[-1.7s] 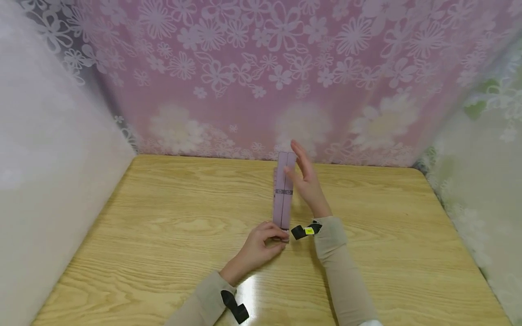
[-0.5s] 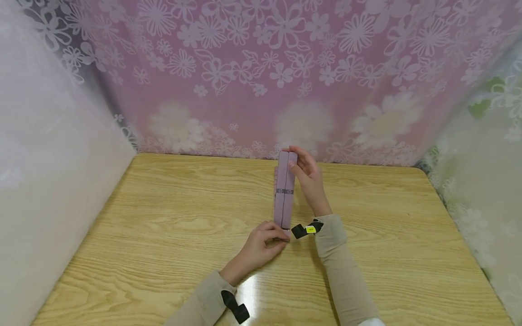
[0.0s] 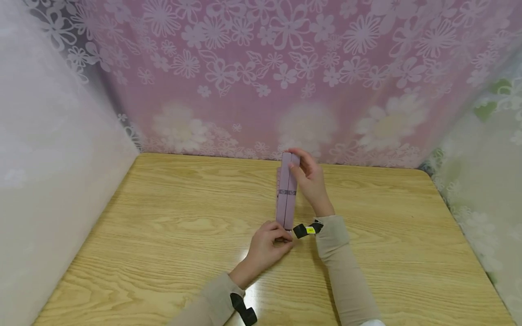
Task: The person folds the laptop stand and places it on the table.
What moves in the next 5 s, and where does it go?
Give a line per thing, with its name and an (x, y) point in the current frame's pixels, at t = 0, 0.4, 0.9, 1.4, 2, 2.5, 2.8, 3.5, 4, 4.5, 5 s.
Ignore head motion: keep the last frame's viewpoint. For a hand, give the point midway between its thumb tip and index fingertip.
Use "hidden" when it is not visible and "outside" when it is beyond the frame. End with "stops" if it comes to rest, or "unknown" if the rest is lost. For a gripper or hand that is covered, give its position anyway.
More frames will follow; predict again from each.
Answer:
left hand: (298, 242) (298, 241) (299, 241) (297, 242) (294, 243) (295, 242) (295, 239) (293, 239) (288, 237) (277, 228) (275, 228)
right hand: (295, 157) (294, 157) (295, 157) (298, 157) (307, 159) (308, 160) (309, 160) (313, 160) (315, 161) (317, 159) (320, 160)

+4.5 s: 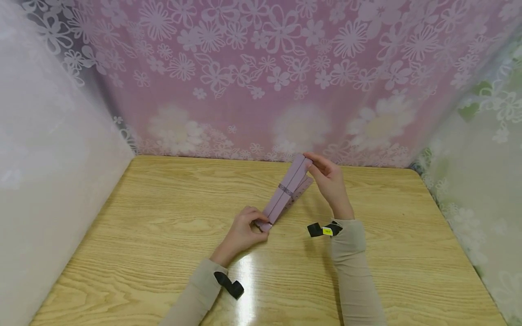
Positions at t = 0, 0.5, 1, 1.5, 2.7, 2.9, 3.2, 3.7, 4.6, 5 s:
left hand: (273, 227) (271, 227) (269, 227) (264, 220) (260, 210) (261, 210) (260, 209) (260, 205) (258, 201) (258, 201)
right hand: (310, 159) (314, 160) (318, 162) (318, 162) (320, 164) (319, 163) (319, 163) (319, 165) (318, 169) (316, 170)

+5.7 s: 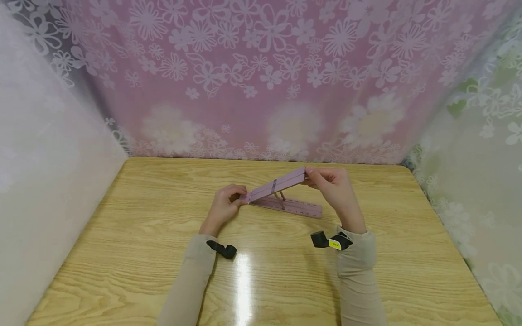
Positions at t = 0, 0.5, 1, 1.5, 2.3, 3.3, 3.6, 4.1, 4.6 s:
left hand: (253, 197) (252, 195) (253, 194) (255, 192) (255, 190) (263, 186) (267, 186) (278, 191) (279, 191)
right hand: (309, 171) (309, 173) (308, 179) (310, 176) (311, 175) (317, 173) (321, 181) (315, 188) (306, 196)

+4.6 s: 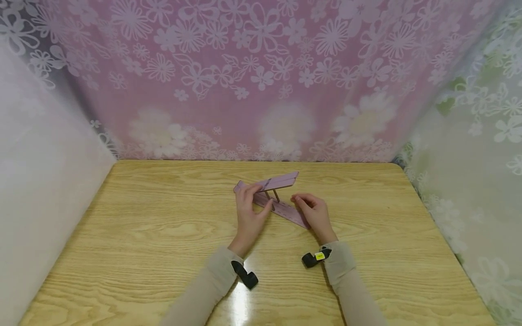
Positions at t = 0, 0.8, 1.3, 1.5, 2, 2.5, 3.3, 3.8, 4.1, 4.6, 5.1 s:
left hand: (273, 193) (272, 193) (270, 193) (269, 192) (268, 192) (267, 193) (268, 189) (268, 188) (263, 189) (259, 188) (264, 187)
right hand: (299, 197) (289, 208) (285, 214) (284, 215) (284, 216) (284, 216) (284, 213) (282, 211) (277, 217) (271, 221) (273, 221)

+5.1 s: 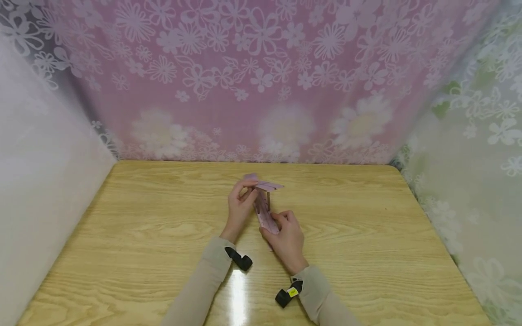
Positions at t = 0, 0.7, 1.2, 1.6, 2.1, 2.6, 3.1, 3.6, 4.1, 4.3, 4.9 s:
right hand: (271, 221) (275, 222) (269, 227) (269, 226) (271, 225) (285, 210) (290, 191) (281, 189) (279, 188) stops

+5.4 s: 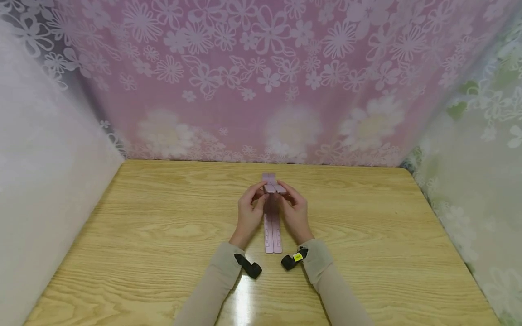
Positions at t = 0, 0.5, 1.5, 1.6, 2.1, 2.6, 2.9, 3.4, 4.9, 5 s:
pink folding laptop stand: (272, 190) (271, 192) (272, 193) (272, 193) (270, 193) (270, 192) (270, 192) (270, 192) (272, 211) (272, 213)
left hand: (272, 189) (273, 188) (274, 188) (274, 188) (273, 188) (272, 187) (272, 186) (271, 183) (274, 217) (274, 218)
right hand: (283, 188) (282, 187) (285, 186) (284, 186) (283, 185) (284, 185) (285, 185) (286, 182) (282, 206) (281, 207)

